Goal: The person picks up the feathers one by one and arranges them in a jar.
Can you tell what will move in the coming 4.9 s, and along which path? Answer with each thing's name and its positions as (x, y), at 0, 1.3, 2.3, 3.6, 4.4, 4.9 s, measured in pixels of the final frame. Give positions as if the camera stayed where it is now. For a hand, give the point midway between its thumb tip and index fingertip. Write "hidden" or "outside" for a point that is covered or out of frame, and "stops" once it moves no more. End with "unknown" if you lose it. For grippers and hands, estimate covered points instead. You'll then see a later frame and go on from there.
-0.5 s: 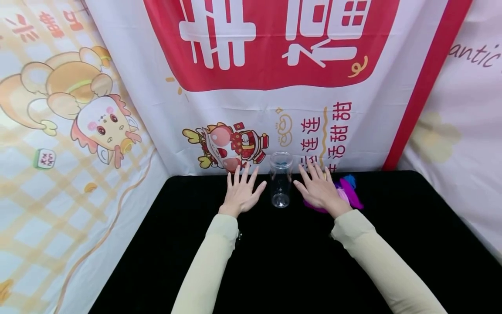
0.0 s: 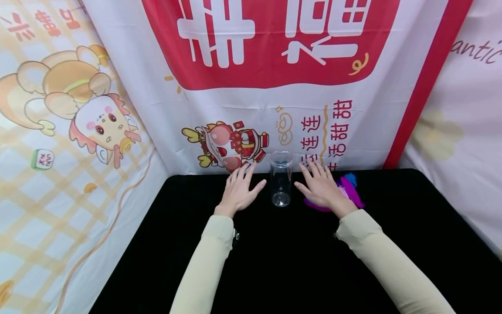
left hand: (257, 171) (253, 168) (257, 165) (265, 162) (271, 163) (272, 162)
right hand: (294, 173) (310, 176) (332, 181) (342, 189) (341, 194) (338, 194)

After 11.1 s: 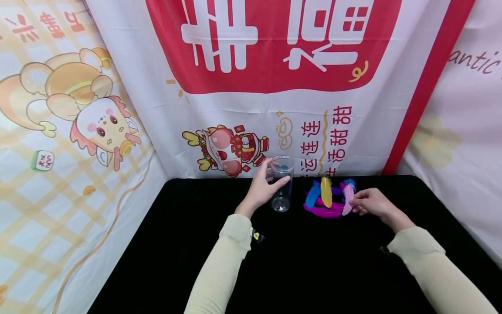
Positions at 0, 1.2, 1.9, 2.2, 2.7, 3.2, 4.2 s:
light pink feather: (348, 199) (339, 188) (332, 181) (330, 178) (327, 175) (324, 173) (316, 168)
right hand: (345, 202) (335, 191) (328, 186) (326, 184) (324, 180) (320, 177) (313, 172)

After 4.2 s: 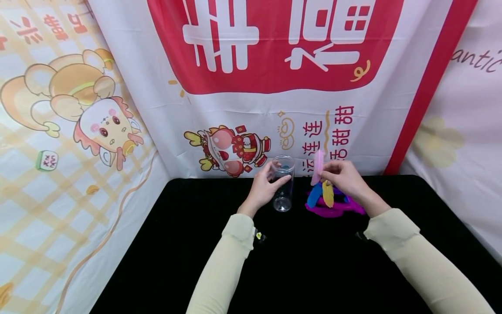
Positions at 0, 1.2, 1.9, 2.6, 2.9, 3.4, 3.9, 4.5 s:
light pink feather: (318, 167) (310, 162) (306, 154) (301, 148) (297, 147) (293, 146) (292, 149) (289, 154)
right hand: (315, 172) (307, 168) (301, 162) (295, 155) (292, 153) (288, 153) (289, 156) (285, 160)

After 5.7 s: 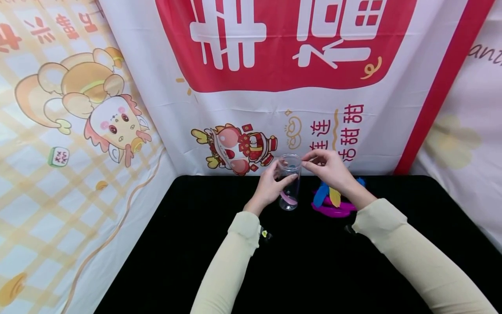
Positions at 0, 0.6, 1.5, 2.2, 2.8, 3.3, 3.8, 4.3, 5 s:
right hand: (298, 162) (308, 165) (326, 169) (339, 175) (349, 184) (353, 191) (356, 196) (356, 201) (358, 205)

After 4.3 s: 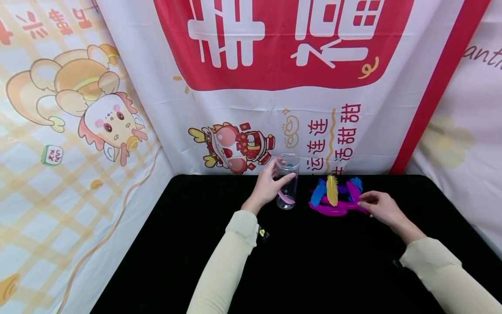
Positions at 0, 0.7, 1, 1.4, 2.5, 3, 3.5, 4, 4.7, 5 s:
magenta feather: (341, 205) (341, 205) (341, 205) (341, 205) (338, 203) (335, 201) (332, 201) (334, 202) (337, 198) (336, 196)
right hand: (353, 200) (355, 204) (355, 204) (352, 205) (348, 199) (343, 195) (342, 194) (342, 190) (345, 184) (344, 182)

